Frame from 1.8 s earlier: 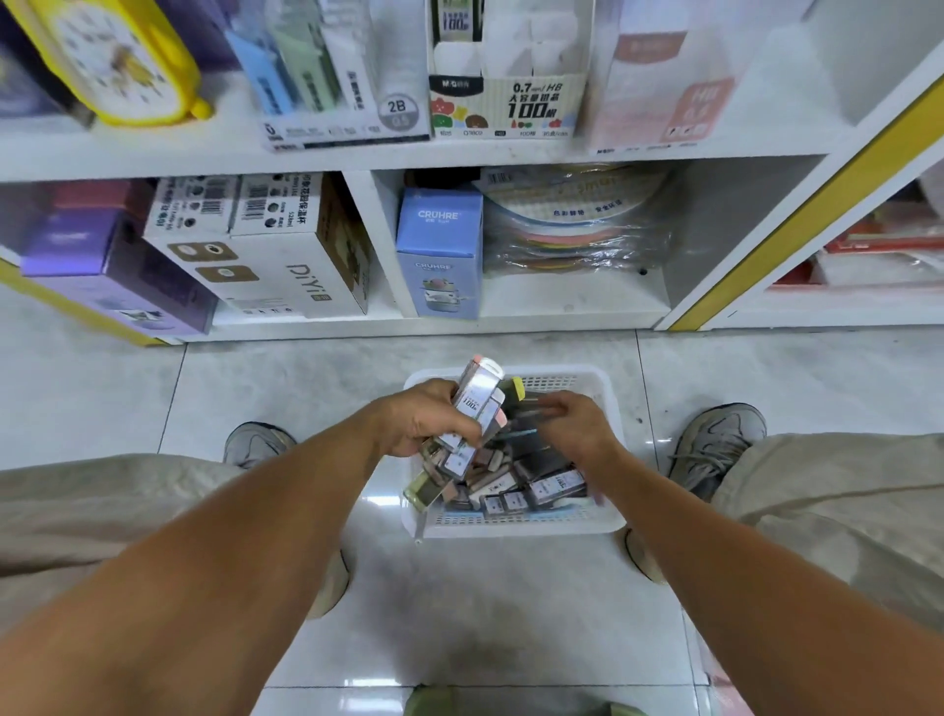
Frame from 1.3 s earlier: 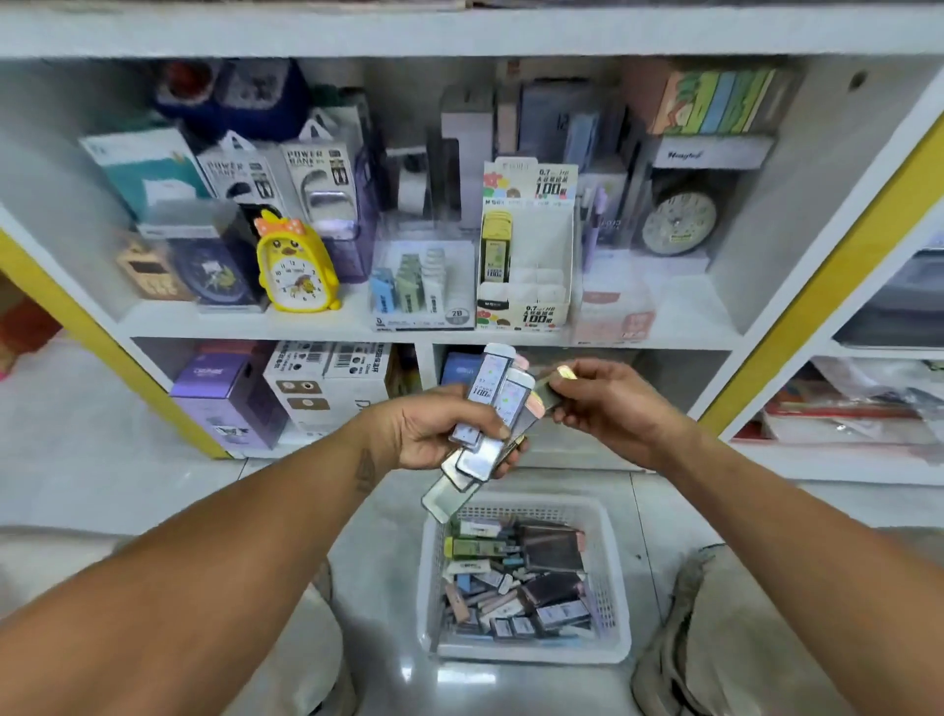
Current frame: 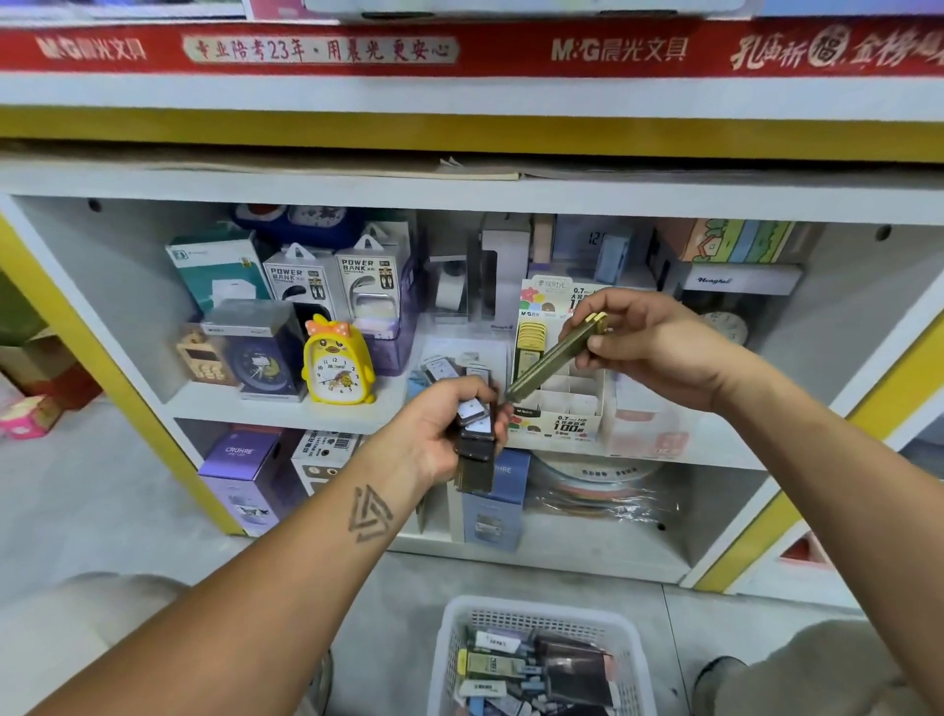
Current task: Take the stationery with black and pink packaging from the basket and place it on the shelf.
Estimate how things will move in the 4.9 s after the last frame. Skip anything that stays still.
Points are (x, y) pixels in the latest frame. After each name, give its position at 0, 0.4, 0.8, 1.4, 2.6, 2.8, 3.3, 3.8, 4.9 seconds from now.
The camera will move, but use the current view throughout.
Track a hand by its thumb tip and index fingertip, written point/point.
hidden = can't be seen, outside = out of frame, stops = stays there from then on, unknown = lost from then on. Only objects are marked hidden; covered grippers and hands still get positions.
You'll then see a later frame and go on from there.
yellow-capped lead case: (555, 359) (573, 380) (565, 382) (546, 356) hidden hidden hidden hidden hidden
yellow-capped lead case: hidden hidden (544, 376) (468, 359) (520, 389) (541, 348) (523, 384) stops
white-capped lead case: (454, 390) (504, 388) (492, 378) (428, 353) (480, 373) (451, 382) (455, 377) (466, 379) (574, 337)
white-capped lead case: (478, 403) (527, 403) (511, 387) hidden hidden hidden hidden hidden (479, 397)
left hand: (506, 405)/(514, 399) (558, 406)/(567, 404) (538, 406)/(531, 384) (478, 385)/(462, 366) (521, 413)/(510, 389) (494, 403)/(478, 392) (495, 407)/(482, 392) (511, 413)/(495, 400) (489, 378)/(497, 387)
right hand: (589, 356)/(572, 335) (608, 370)/(581, 352) (569, 349)/(562, 342) (563, 336)/(558, 319) (521, 352)/(523, 341) (551, 323)/(556, 301) (542, 368)/(529, 351) (553, 351)/(538, 335) (599, 307)/(596, 297)

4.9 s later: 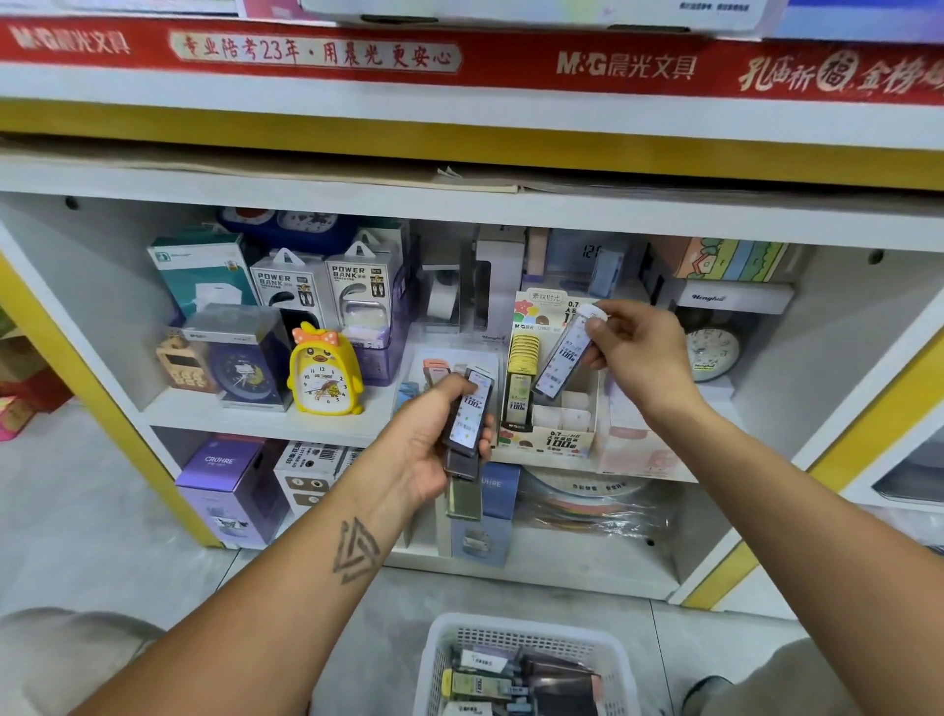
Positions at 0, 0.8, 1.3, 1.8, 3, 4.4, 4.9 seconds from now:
white-capped lead case: (470, 412) (504, 406) (518, 411) (563, 348) hidden hidden (551, 368)
pink-capped black lead case: (438, 378) (462, 374) (473, 372) (478, 375) (551, 371) hidden (581, 361)
pink-capped black lead case: (462, 455) (488, 444) (501, 443) (497, 433) (491, 437) (515, 423) (578, 376)
yellow-capped lead case: hidden hidden hidden (493, 503) (485, 510) (512, 491) (505, 473)
left hand: (481, 393)/(489, 402) (513, 394)/(523, 398) (528, 382)/(536, 398) (516, 404)/(525, 406) (505, 403)/(532, 417) (525, 397)/(554, 406) (523, 426)/(530, 419)
right hand: (594, 322)/(591, 311) (574, 343)/(564, 332) (533, 361)/(532, 359) (580, 324)/(573, 307) (575, 336)/(571, 327) (531, 377)/(531, 380) (592, 334)/(595, 331)

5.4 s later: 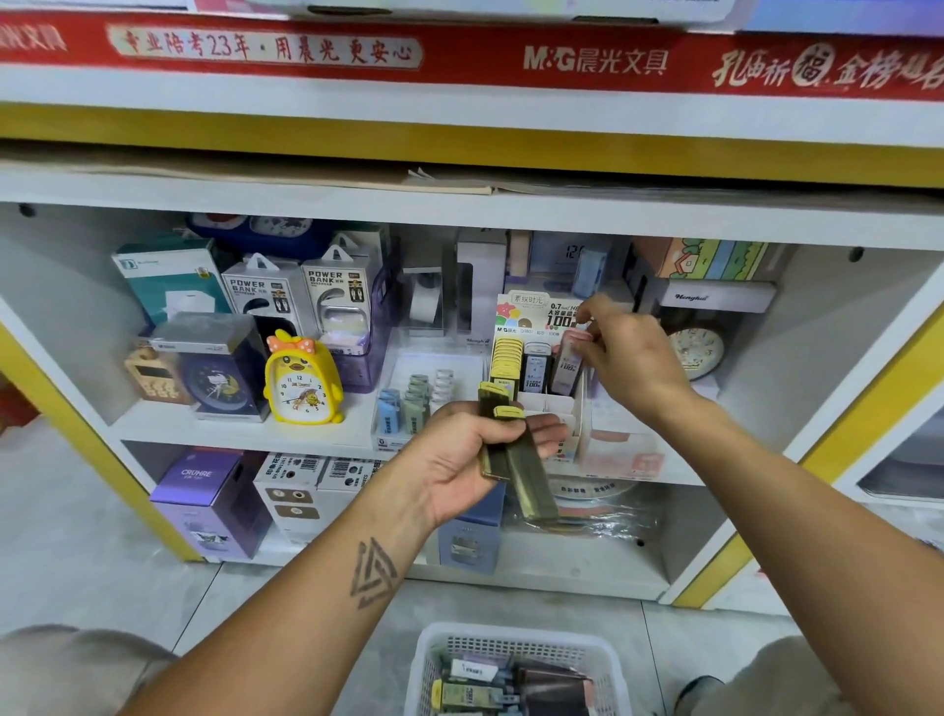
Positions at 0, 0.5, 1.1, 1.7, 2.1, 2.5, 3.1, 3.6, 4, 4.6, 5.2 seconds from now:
yellow-capped lead case: (525, 465) (512, 447) (509, 387) (500, 404) hidden hidden hidden hidden hidden hidden hidden
yellow-capped lead case: (493, 431) (484, 422) (425, 435) (463, 430) (495, 418) (505, 397) (500, 405) hidden hidden hidden hidden
left hand: (528, 440)/(541, 423) (524, 410)/(532, 409) (432, 401)/(451, 419) (471, 419)/(471, 400) (488, 416)/(480, 398) (484, 453)/(488, 413) (487, 575)/(495, 567) outside outside outside/(500, 707) outside/(517, 714)
right hand: (576, 336)/(579, 322) (519, 380)/(518, 384) (527, 352)/(531, 344) (514, 359)/(508, 357) (507, 371)/(503, 354) (514, 370)/(513, 359) (532, 570)/(516, 576) outside outside outside outside

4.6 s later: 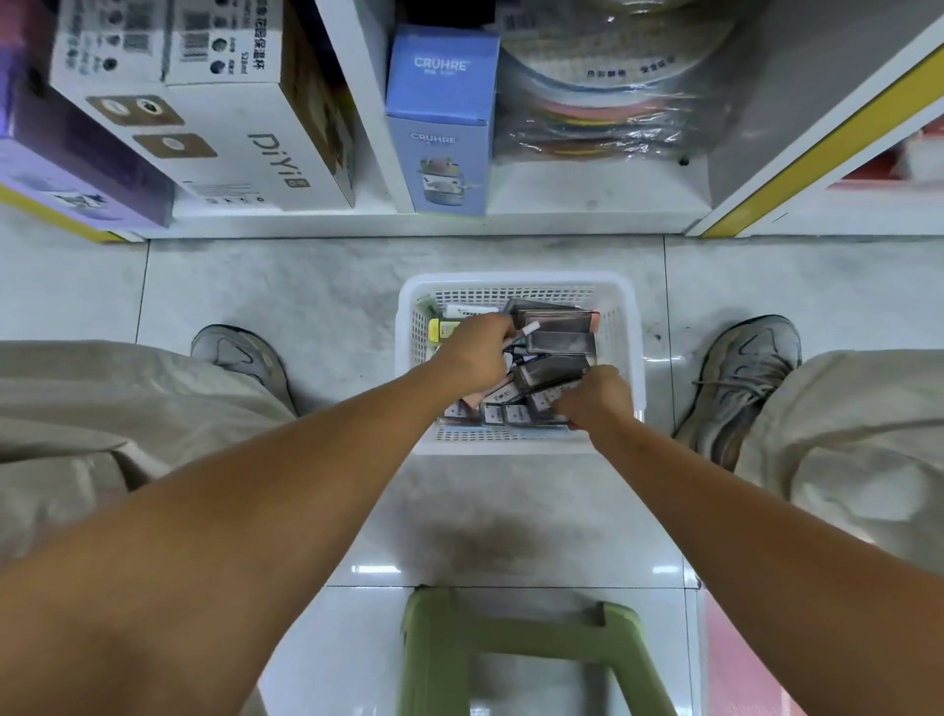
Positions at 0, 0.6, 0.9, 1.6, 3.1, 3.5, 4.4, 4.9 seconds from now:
bunch of pastel pens: hidden hidden hidden (459, 382) outside outside outside outside
left hand: (491, 359)/(501, 345) (540, 401)/(519, 349) (545, 411)/(530, 370) (513, 379)/(514, 348) outside outside outside outside
right hand: (568, 403)/(573, 394) (536, 372)/(577, 380) (532, 389)/(537, 379) (525, 355)/(520, 340) outside unknown

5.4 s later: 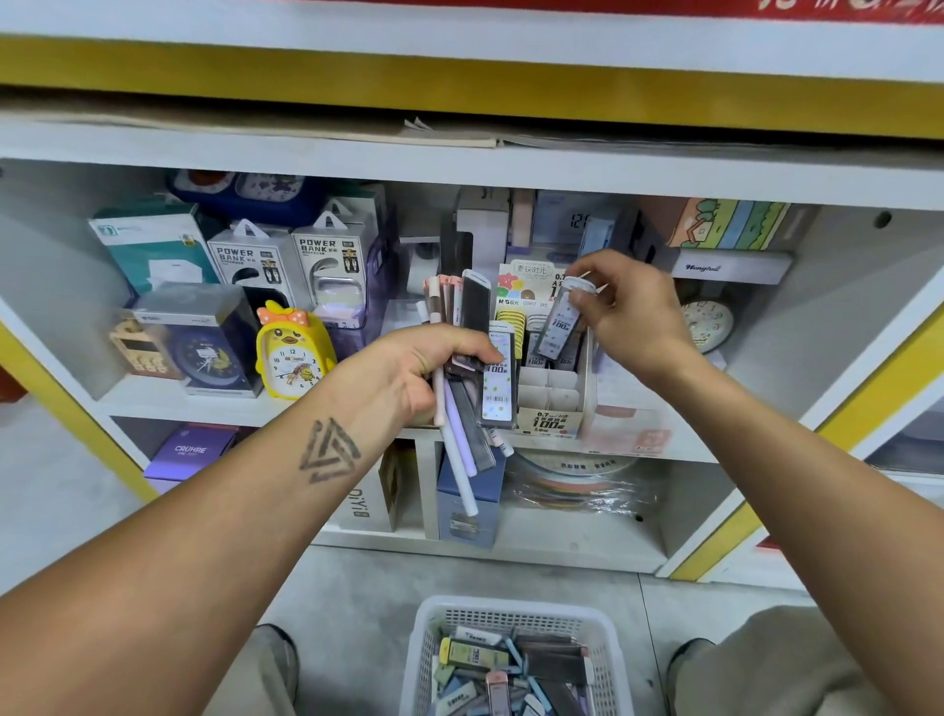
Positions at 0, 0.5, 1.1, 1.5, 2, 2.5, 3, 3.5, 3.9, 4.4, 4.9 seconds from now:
white-capped lead case: (562, 319) (547, 340) hidden hidden hidden hidden hidden hidden hidden hidden hidden
white-capped lead case: (499, 375) (493, 372) (500, 377) (562, 332) (534, 361) hidden hidden hidden hidden hidden hidden
white-capped lead case: (475, 307) (472, 305) (480, 307) (476, 308) (494, 316) (530, 340) (561, 337) (539, 353) (537, 361) stops
pink-capped black lead case: hidden hidden hidden hidden hidden (490, 323) (480, 341) (482, 346) (495, 351) (595, 312) (567, 347)
bunch of pastel pens: (453, 413) (449, 413) (456, 417) (457, 418) (465, 424) (479, 421) (460, 425) (457, 429) (467, 431) (474, 423) (477, 422)
left hand: (496, 374)/(498, 365) (493, 374)/(496, 365) (502, 378)/(508, 368) (500, 372)/(497, 365) (516, 384)/(509, 376) (527, 334)/(528, 354) (511, 357)/(499, 364) (515, 361)/(499, 362) (531, 351)/(520, 362) (532, 344)/(527, 357) (537, 344)/(531, 358)
right hand: (577, 293)/(569, 276) (559, 310)/(559, 295) (518, 326)/(515, 328) (576, 299)/(581, 291) (542, 311)/(541, 322) (537, 318)/(548, 311) (571, 321)/(564, 319) (548, 332)/(544, 321) (520, 313)/(526, 315) (615, 284)/(619, 268) (591, 315)/(585, 312)

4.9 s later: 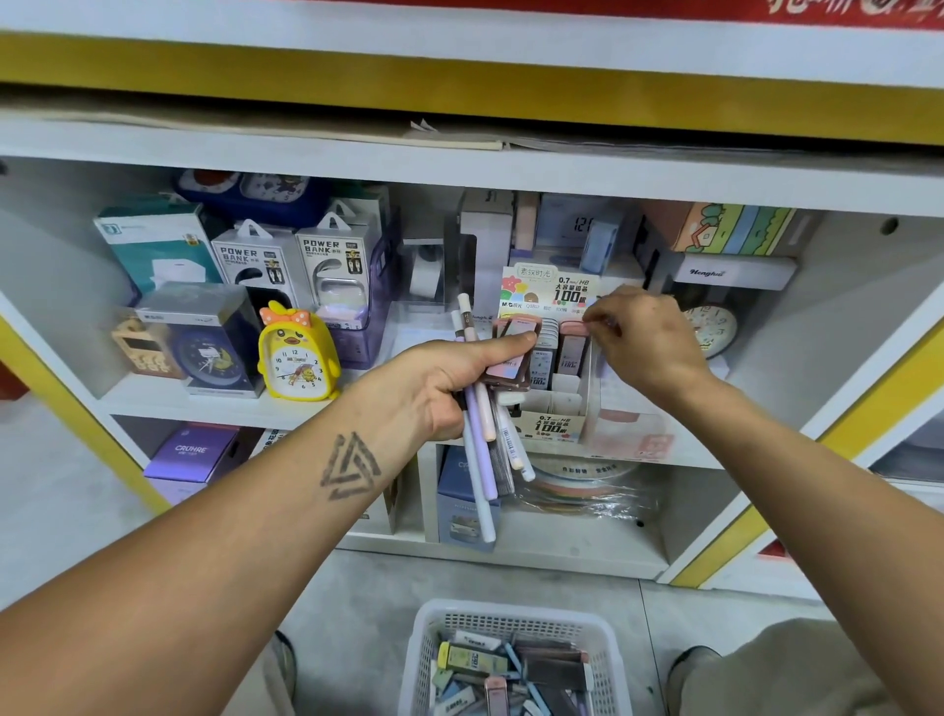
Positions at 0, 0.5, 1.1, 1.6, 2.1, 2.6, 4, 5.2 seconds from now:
pink-capped black lead case: (512, 350) (537, 361) (585, 343) (571, 364) hidden hidden hidden hidden
pink-capped black lead case: hidden hidden (523, 359) (526, 360) (582, 330) (575, 362) hidden hidden
white eraser: hidden hidden hidden hidden (507, 374) (518, 372) (457, 354) (440, 353)
bunch of pastel pens: (479, 425) (496, 428) (486, 422) (489, 425) (485, 418) (496, 415) (352, 414) (361, 406)
left hand: (541, 348)/(534, 362) (551, 339)/(554, 359) (545, 350)/(533, 358) (549, 351)/(538, 359) (533, 339)/(524, 353) (548, 335)/(535, 350) (372, 322)/(369, 347) (378, 307)/(373, 336)
right hand: (595, 319)/(589, 316) (542, 335)/(545, 335) (588, 322)/(596, 306) (567, 316)/(565, 322) (600, 294)/(607, 290) (591, 328)/(586, 326) (473, 322)/(469, 318) (445, 322)/(434, 318)

